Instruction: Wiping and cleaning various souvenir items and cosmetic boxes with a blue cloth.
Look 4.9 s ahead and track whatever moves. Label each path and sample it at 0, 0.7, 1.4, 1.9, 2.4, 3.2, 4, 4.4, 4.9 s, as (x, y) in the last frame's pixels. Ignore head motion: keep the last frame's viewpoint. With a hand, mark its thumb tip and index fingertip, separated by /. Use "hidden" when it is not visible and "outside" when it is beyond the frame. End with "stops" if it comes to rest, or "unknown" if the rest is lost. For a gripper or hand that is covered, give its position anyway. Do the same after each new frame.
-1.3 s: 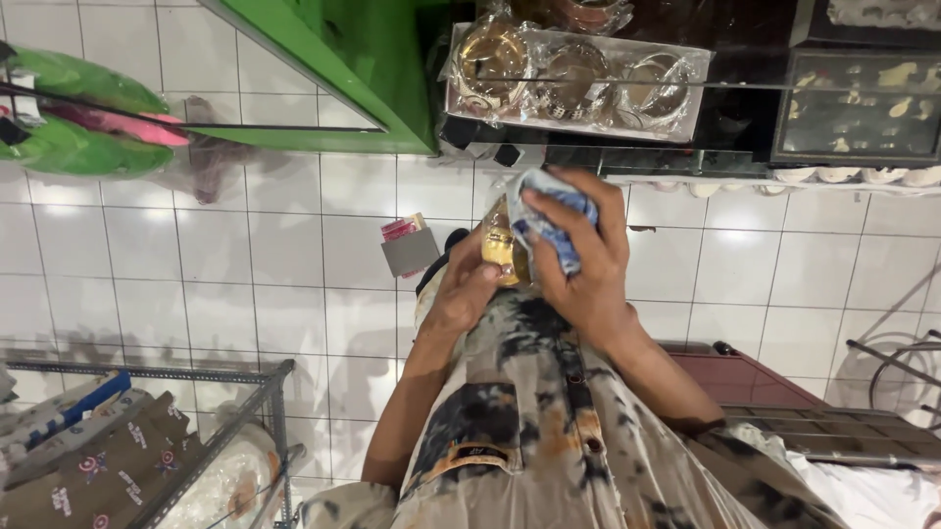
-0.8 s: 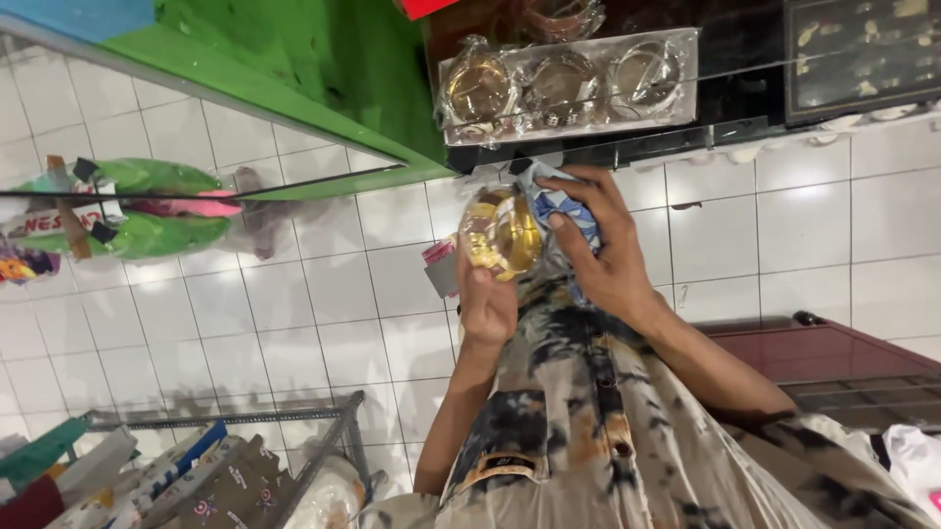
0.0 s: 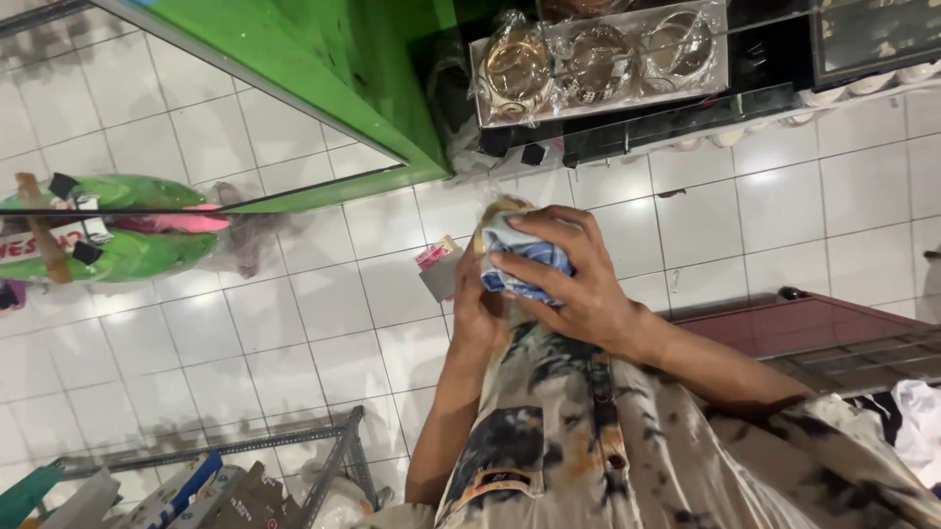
blue and white patterned cloth: (523, 259) (589, 207) (653, 204) (692, 159) (705, 128) (652, 43) (665, 23) (704, 20) outside
gold bangles in clear plastic wrap: (500, 217) (541, 239) (615, 170) (645, 198) (672, 118) (635, 42) (645, 49) stops
copper bangles in clear plastic wrap: (576, 4) (576, 4) (576, 4) (576, 4) (576, 4) (576, 4) (576, 4) outside outside
left hand: (479, 261)/(500, 214) (479, 243)/(515, 200) (560, 200)/(565, 157) (564, 196)/(602, 173) (615, 142)/(604, 120) (630, 94)/(575, 80) (609, 15)/outside outside outside
right hand: (514, 287)/(500, 256) (587, 209)/(577, 184) (637, 233)/(638, 195) (670, 180)/(669, 134) (648, 181)/(681, 106) (626, 82)/(640, 9) (632, 74)/(652, 5) (664, 52)/outside outside

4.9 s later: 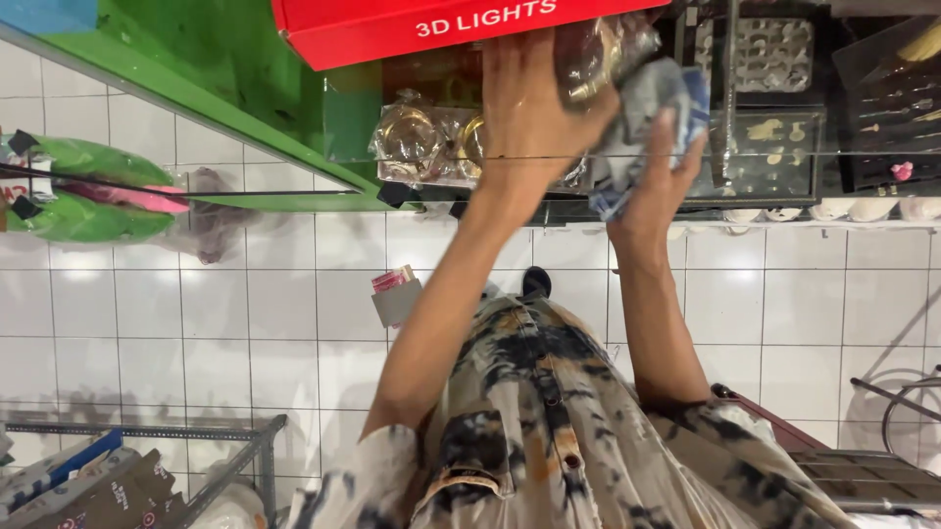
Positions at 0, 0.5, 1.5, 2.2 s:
blue and white patterned cloth: (650, 125) (586, 227) (484, 279) (439, 247)
copper bangles in clear plastic wrap: (603, 56) (531, 211) (420, 275) (372, 282)
left hand: (606, 94)/(555, 15) (538, 234)/(544, 192) (449, 292)/(442, 255) (386, 284)/(406, 262)
right hand: (647, 126)/(668, 99) (582, 240)/(597, 202) (481, 286)/(472, 257) (431, 258)/(428, 238)

